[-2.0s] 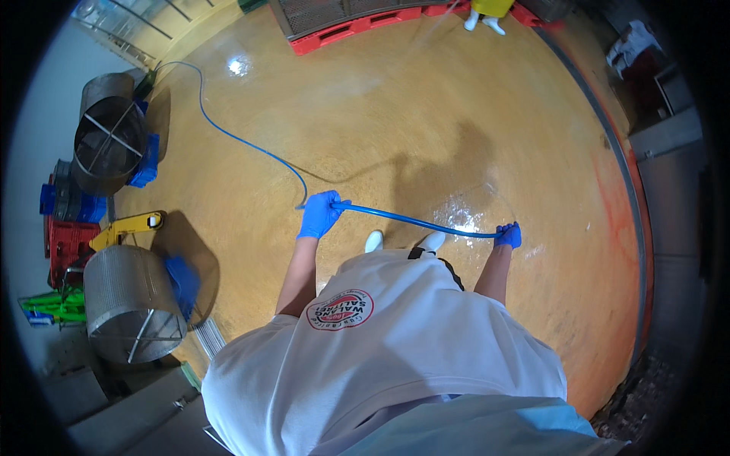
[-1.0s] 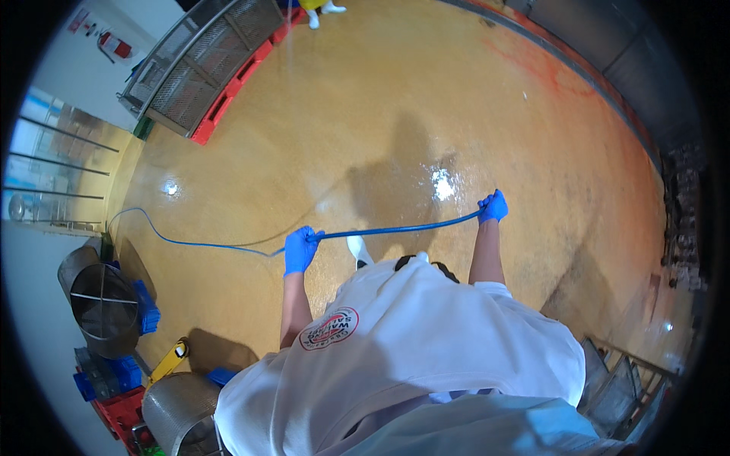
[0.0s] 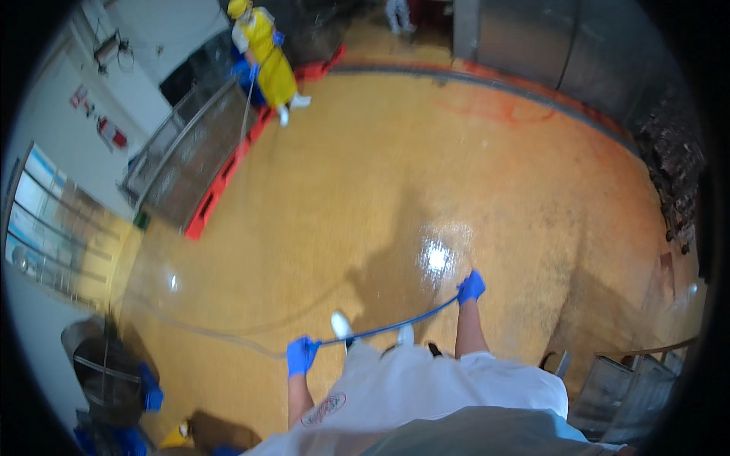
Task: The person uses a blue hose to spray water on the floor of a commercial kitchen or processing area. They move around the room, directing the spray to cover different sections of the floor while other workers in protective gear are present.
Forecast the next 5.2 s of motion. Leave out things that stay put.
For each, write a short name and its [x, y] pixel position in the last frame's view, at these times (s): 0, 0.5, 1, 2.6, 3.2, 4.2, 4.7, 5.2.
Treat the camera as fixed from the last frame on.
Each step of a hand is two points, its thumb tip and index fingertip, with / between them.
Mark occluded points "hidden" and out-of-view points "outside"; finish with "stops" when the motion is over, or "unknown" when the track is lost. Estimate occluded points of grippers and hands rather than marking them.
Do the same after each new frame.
blue water hose: [388, 327] [401, 303] [421, 258] [455, 243] [410, 266] [411, 281] [412, 285] [413, 287]
left hand: [319, 342]/[309, 349] [327, 314]/[317, 321] [352, 269]/[343, 276] [391, 252]/[382, 260] [346, 266]/[339, 273] [344, 278]/[336, 285] stops
right hand: [473, 270]/[470, 276] [486, 248]/[485, 252] [493, 209]/[492, 213] [514, 193]/[511, 192] [493, 220]/[490, 221] [500, 236]/[497, 232] [505, 244]/[501, 240] [507, 252]/[504, 246]

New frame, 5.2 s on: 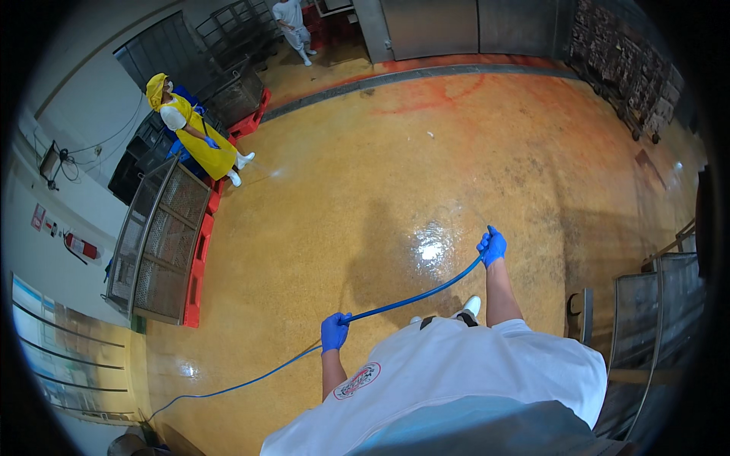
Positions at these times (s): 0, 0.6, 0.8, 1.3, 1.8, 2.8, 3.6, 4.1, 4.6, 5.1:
blue water hose: [415, 299] [415, 300] [416, 299] [418, 298] [419, 301] [416, 299] [408, 280] [420, 236] [431, 207] [433, 213]
left hand: [350, 316]/[345, 324] [349, 317]/[344, 325] [350, 317]/[344, 325] [350, 317]/[345, 324] [349, 319]/[347, 323] [342, 320]/[340, 327] [340, 314]/[338, 321] [356, 276]/[354, 284] [376, 242]/[371, 252] [379, 248]/[374, 255]
right hand: [491, 229]/[487, 225] [492, 232]/[488, 226] [493, 232]/[489, 226] [493, 230]/[489, 225] [493, 232]/[489, 227] [488, 225]/[483, 217] [482, 209]/[478, 202] [481, 172]/[477, 169] [480, 157]/[477, 153] [483, 166]/[481, 163]

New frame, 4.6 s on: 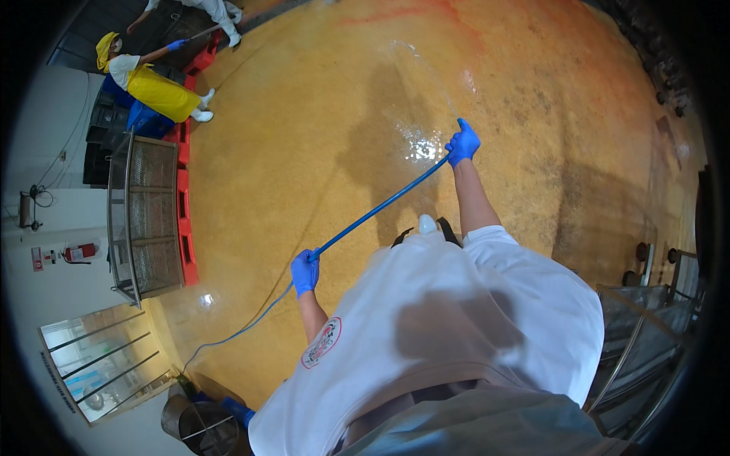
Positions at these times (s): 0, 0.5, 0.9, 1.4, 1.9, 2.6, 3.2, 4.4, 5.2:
blue water hose: [382, 206] [387, 208] [388, 210] [393, 207] [394, 202] [394, 197] [395, 195] [388, 214] [382, 204]
left hand: [317, 251]/[314, 261] [323, 254]/[319, 261] [330, 251]/[325, 258] [332, 258]/[328, 264] [332, 257]/[328, 262] [332, 254]/[328, 260] [335, 253]/[330, 259] [326, 258]/[321, 267] [328, 258]/[324, 262]
right hand: [461, 127]/[459, 119] [465, 136]/[464, 128] [474, 133]/[473, 125] [471, 124]/[470, 115] [472, 117]/[470, 109] [475, 109]/[473, 103] [473, 106]/[470, 100] [449, 131]/[446, 128] [452, 108]/[449, 101]

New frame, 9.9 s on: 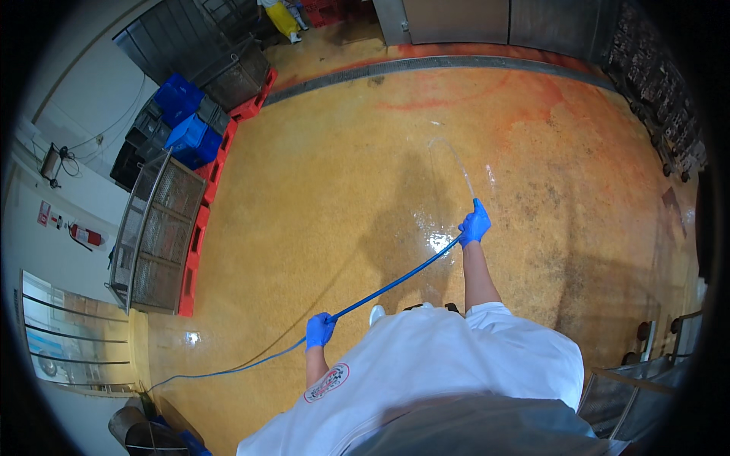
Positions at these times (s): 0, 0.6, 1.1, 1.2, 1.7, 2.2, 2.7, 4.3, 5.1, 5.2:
blue water hose: [397, 282] [395, 283] [397, 283] [398, 283] [398, 282] [397, 283] [397, 283] [403, 234] [391, 211] [392, 218]
left hand: [336, 319]/[330, 322] [336, 318]/[331, 322] [337, 319]/[331, 322] [337, 319]/[331, 323] [337, 318]/[332, 322] [336, 319]/[332, 322] [336, 319]/[331, 322] [340, 285]/[336, 288] [328, 233]/[324, 238] [329, 232]/[324, 237]
right hand: [475, 206]/[473, 199] [475, 208]/[474, 200] [476, 207]/[476, 200] [476, 207]/[475, 200] [477, 205]/[475, 200] [477, 206]/[476, 199] [476, 205]/[476, 199] [476, 158]/[474, 155] [462, 164]/[458, 163] [461, 172]/[457, 171]

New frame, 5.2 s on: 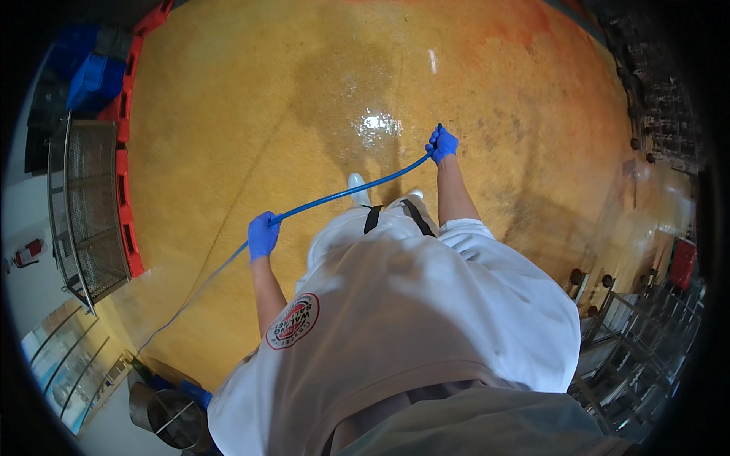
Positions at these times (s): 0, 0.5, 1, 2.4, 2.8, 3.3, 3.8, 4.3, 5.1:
blue water hose: [354, 190] [344, 179] [338, 164] [321, 174] [314, 169] [325, 184] [329, 182] [333, 175] [347, 176]
left hand: [277, 217]/[273, 223] [266, 218]/[262, 226] [261, 212]/[259, 218] [250, 224]/[248, 232] [251, 218]/[248, 227] [251, 218]/[247, 227] [251, 217]/[249, 224] [254, 219]/[247, 226] [262, 198]/[257, 202]
right hand: [440, 126]/[435, 124] [415, 98]/[410, 99] [411, 75]/[406, 76] [382, 80]/[376, 81] [381, 64]/[377, 66] [408, 110]/[403, 110] [425, 106]/[420, 104] [419, 92]/[415, 94] [435, 113]/[429, 118]

